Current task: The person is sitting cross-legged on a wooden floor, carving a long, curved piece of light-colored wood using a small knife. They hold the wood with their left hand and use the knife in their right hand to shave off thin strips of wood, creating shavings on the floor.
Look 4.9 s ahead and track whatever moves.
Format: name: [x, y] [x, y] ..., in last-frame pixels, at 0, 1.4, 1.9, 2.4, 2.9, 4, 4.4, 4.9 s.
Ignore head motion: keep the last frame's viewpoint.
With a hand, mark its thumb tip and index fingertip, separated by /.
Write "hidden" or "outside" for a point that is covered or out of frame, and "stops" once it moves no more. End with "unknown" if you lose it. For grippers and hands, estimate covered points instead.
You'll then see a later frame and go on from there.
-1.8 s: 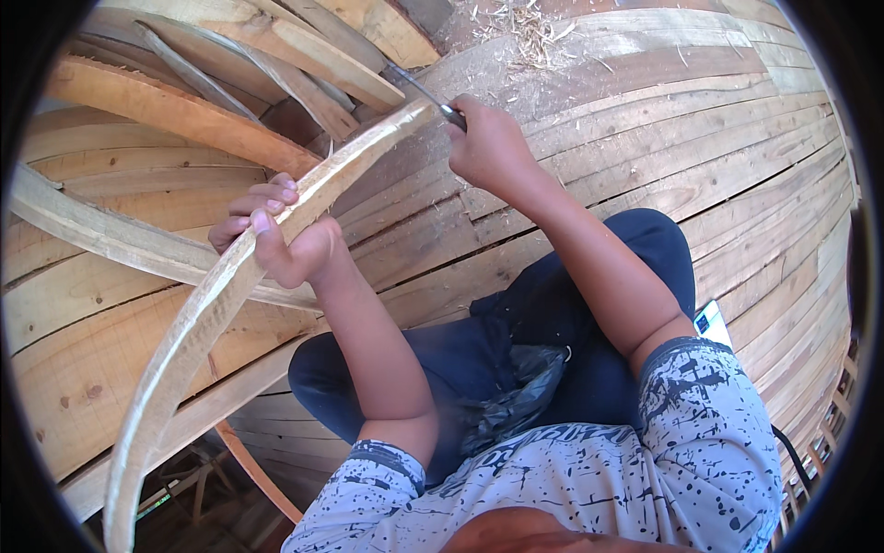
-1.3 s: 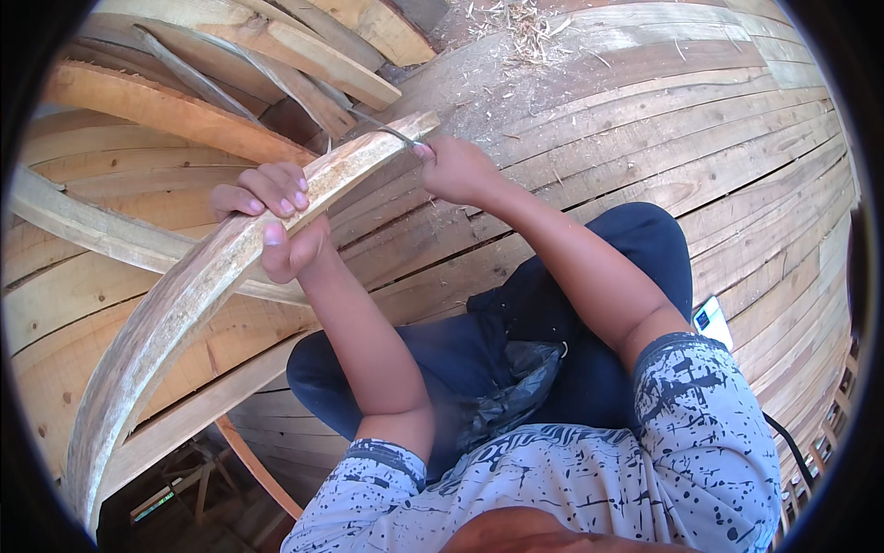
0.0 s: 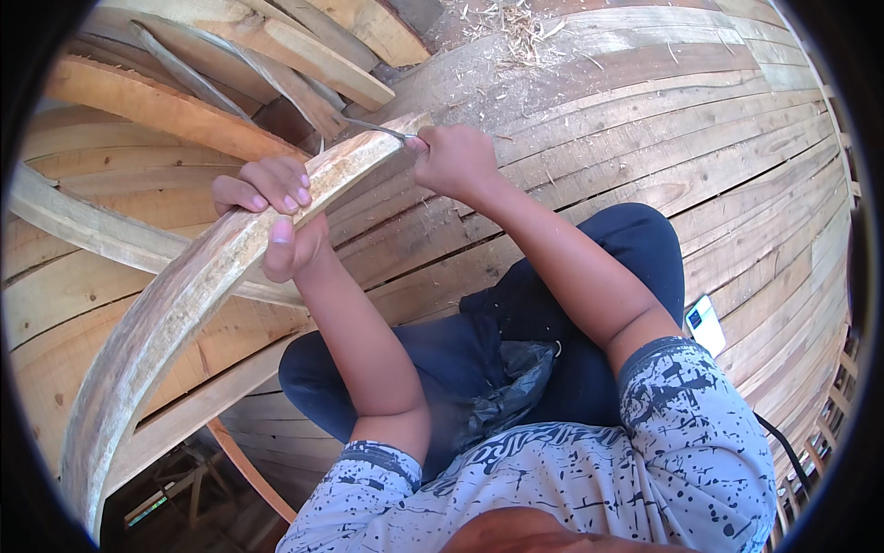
small knife: [398, 135] [403, 132] [390, 143] [395, 139] [433, 113] [397, 124] [385, 134] [388, 134]
left hand: [284, 220]/[255, 205] [305, 219]/[267, 197] [275, 228]/[251, 213] [267, 230]/[244, 213] [275, 227]/[251, 211] [287, 234]/[254, 213] stops
right hand: [414, 141]/[428, 152] [416, 141]/[431, 157] [406, 144]/[424, 158] [412, 150]/[426, 158] [447, 126]/[454, 128] [412, 133]/[437, 162] [413, 155]/[417, 157] [411, 160]/[415, 165]

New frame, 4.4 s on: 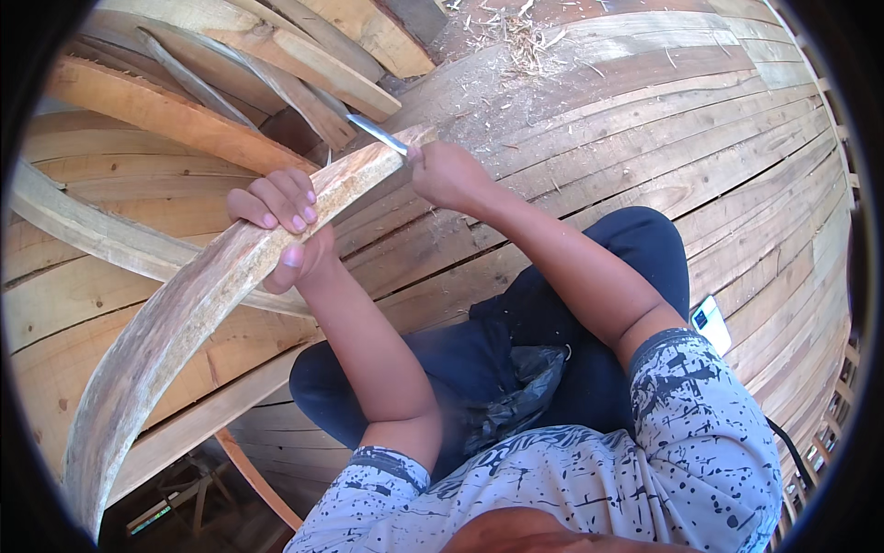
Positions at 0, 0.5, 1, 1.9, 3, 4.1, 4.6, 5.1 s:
long curved light wood piece: [260, 246] [264, 241] [263, 236] [298, 225] [245, 236] [244, 237] [250, 234] [239, 236]
small knife: [392, 142] [396, 142] [405, 139] [425, 137] [417, 126] [388, 145] [421, 126] [408, 131]
left hand: [296, 247]/[266, 224] [301, 243]/[270, 218] [297, 234]/[265, 212] [343, 177]/[293, 182] [227, 208]/[244, 215] [266, 220]/[255, 210] [254, 187]/[250, 200] [239, 191]/[256, 200]
right hand: [420, 163]/[424, 165] [419, 167]/[423, 173] [425, 175]/[432, 177] [431, 160]/[438, 171] [425, 152]/[432, 161] [409, 181]/[423, 183] [429, 155]/[438, 169] [417, 164]/[428, 175]

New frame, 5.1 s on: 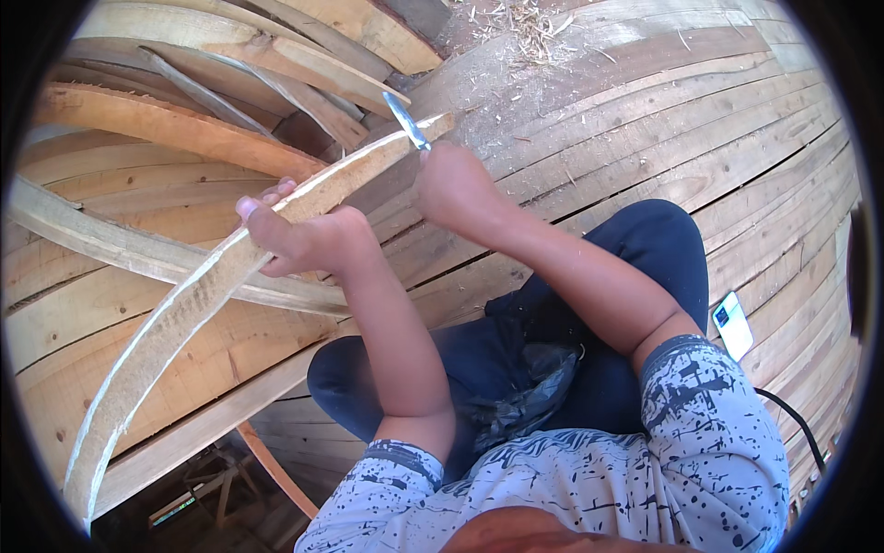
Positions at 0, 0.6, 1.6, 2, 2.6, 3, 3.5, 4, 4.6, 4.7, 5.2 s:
long curved light wood piece: [249, 249] [220, 258] [145, 391] [152, 402] [159, 438] [149, 415] [128, 399] [100, 353] [77, 312] [90, 329] [165, 302]
small knife: [414, 133] [425, 110] [441, 169] [402, 176] [407, 150] [352, 177] [380, 161] [413, 140] [456, 92] [437, 128] [413, 153]
left hand: [245, 207]/[264, 213] [220, 215]/[232, 220] [124, 370]/[113, 349] [163, 378]/[135, 376] [202, 418]/[131, 414] [183, 404]/[129, 390] [184, 379]/[124, 358] [196, 351]/[127, 328] [193, 318]/[123, 286] [200, 335]/[137, 295] [178, 355]/[199, 241]
right hand: [425, 165]/[438, 175] [443, 131]/[449, 146] [442, 172]/[452, 168] [412, 193]/[424, 209] [422, 171]/[429, 188] [378, 193]/[391, 198] [391, 178]/[401, 174] [427, 157]/[435, 157] [473, 103]/[487, 101] [453, 115]/[475, 116] [422, 159]/[435, 168]

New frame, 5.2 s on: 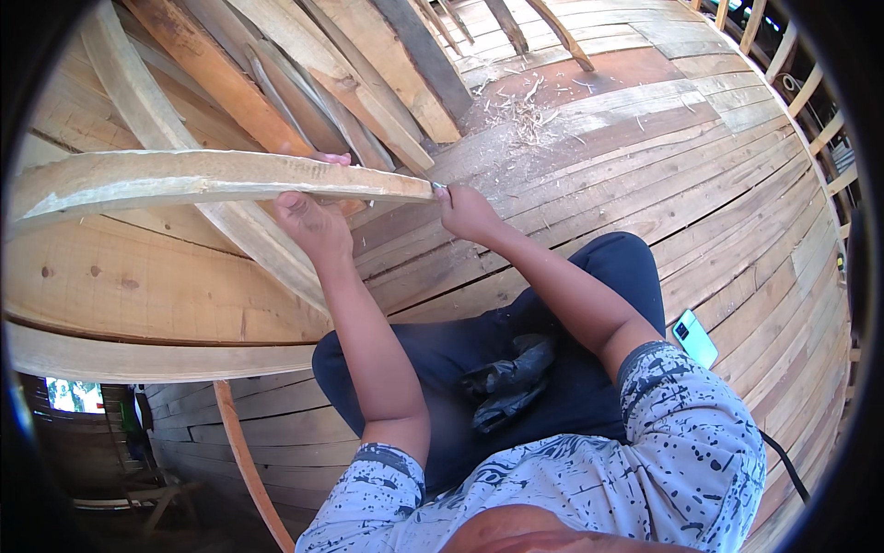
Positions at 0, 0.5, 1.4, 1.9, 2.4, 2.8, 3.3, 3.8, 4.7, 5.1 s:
long curved light wood piece: [276, 176] [298, 196] [306, 200] [307, 207] [315, 197] [312, 200] [314, 198] stops
small knife: [435, 187] [424, 186] [421, 188] [425, 192] [425, 180] [405, 186] [424, 188] [425, 179] [425, 178] [413, 180]
left hand: [279, 200]/[311, 159] [280, 183]/[293, 173] [278, 196]/[289, 181] [278, 203]/[285, 187] [285, 196]/[289, 177] [279, 198]/[291, 178] [282, 197]/[301, 181] [293, 195]/[306, 181] stops
right hand: [442, 190]/[448, 202] [435, 196]/[444, 203] [430, 197]/[442, 206] [434, 201]/[434, 214] [443, 191]/[448, 191] [427, 202]/[434, 202] [436, 198]/[446, 205] [448, 190]/[451, 190] [450, 184]/[455, 185] [427, 198]/[438, 197]

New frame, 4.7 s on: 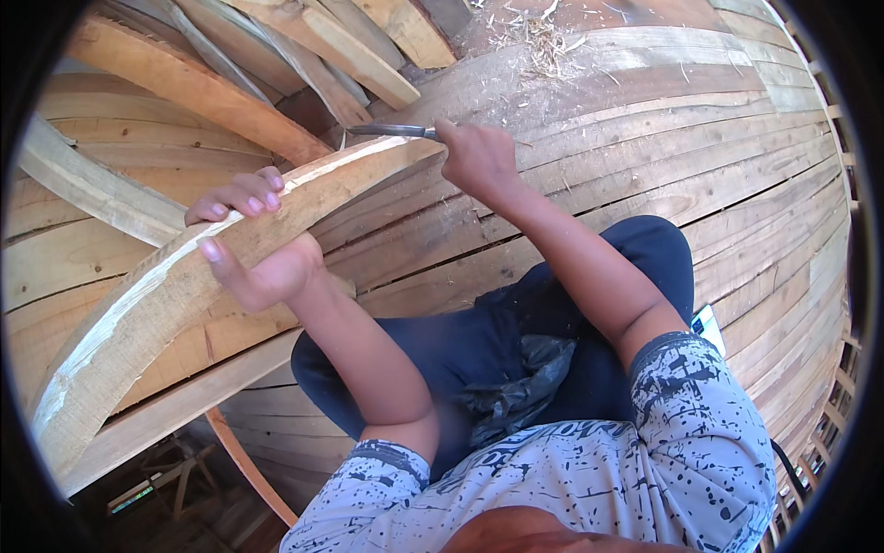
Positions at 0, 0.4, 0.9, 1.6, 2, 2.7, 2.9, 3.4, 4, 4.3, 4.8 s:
long curved light wood piece: [245, 238] [244, 234] [241, 240] [251, 235] [247, 228] [249, 221] [254, 220] [256, 226] [247, 235] [247, 232] [256, 236]
small knife: [409, 131] [391, 138] [381, 147] [372, 159] [440, 138] [415, 136] [418, 132] [447, 141] [402, 145] [408, 135] [416, 131]
left hand: [200, 247]/[215, 212] [201, 247]/[220, 209] [195, 253]/[212, 217] [206, 248]/[224, 207] [205, 248]/[221, 208] [207, 234]/[221, 200] [215, 228]/[227, 194] [228, 241]/[234, 199] [218, 259]/[224, 213] [229, 267]/[233, 213] [247, 278]/[248, 215]
right hand: [443, 139]/[450, 139] [412, 164]/[426, 160] [408, 161]/[429, 177] [410, 158]/[425, 171] [446, 148]/[456, 165] [434, 149]/[444, 164] [438, 148]/[444, 163] [453, 147]/[463, 168] [420, 155]/[434, 173] [424, 143]/[439, 168] [435, 145]/[448, 165]

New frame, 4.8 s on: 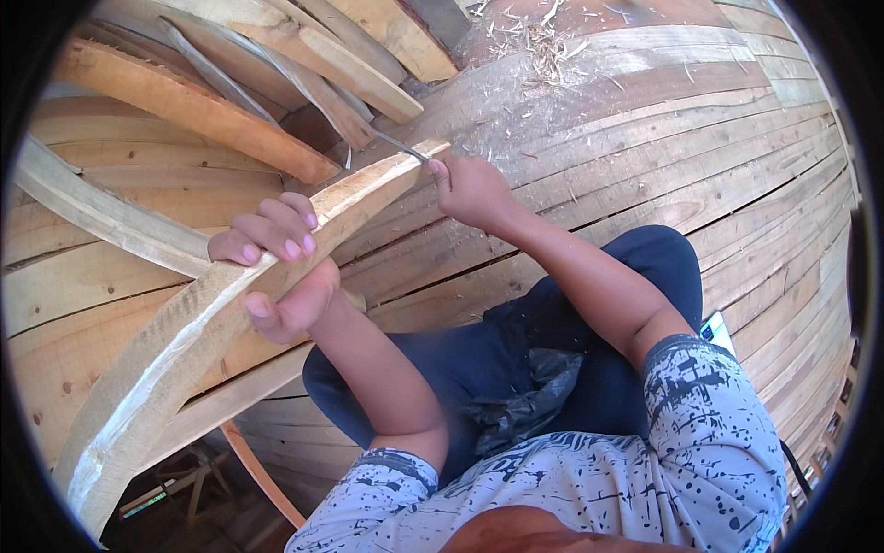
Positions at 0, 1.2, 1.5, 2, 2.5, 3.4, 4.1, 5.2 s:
long curved light wood piece: [257, 276] [252, 272] [253, 275] [247, 270] [246, 275] [265, 275] [276, 282] [191, 283]
small knife: [413, 152] [407, 156] [384, 161] [384, 174] [392, 165] [391, 164] [392, 164] [374, 153]
left hand: [251, 316]/[249, 257] [238, 306]/[236, 254] [241, 309]/[243, 260] [226, 297]/[227, 254] [224, 301]/[224, 259] [256, 324]/[258, 262] [278, 320]/[269, 255] [168, 225]/[192, 232]
right hand: [433, 165]/[447, 184] [426, 166]/[439, 185] [420, 172]/[432, 188] [412, 186]/[430, 196] [428, 172]/[437, 173] [407, 183]/[428, 205] [419, 173]/[431, 172] [405, 173]/[422, 186]

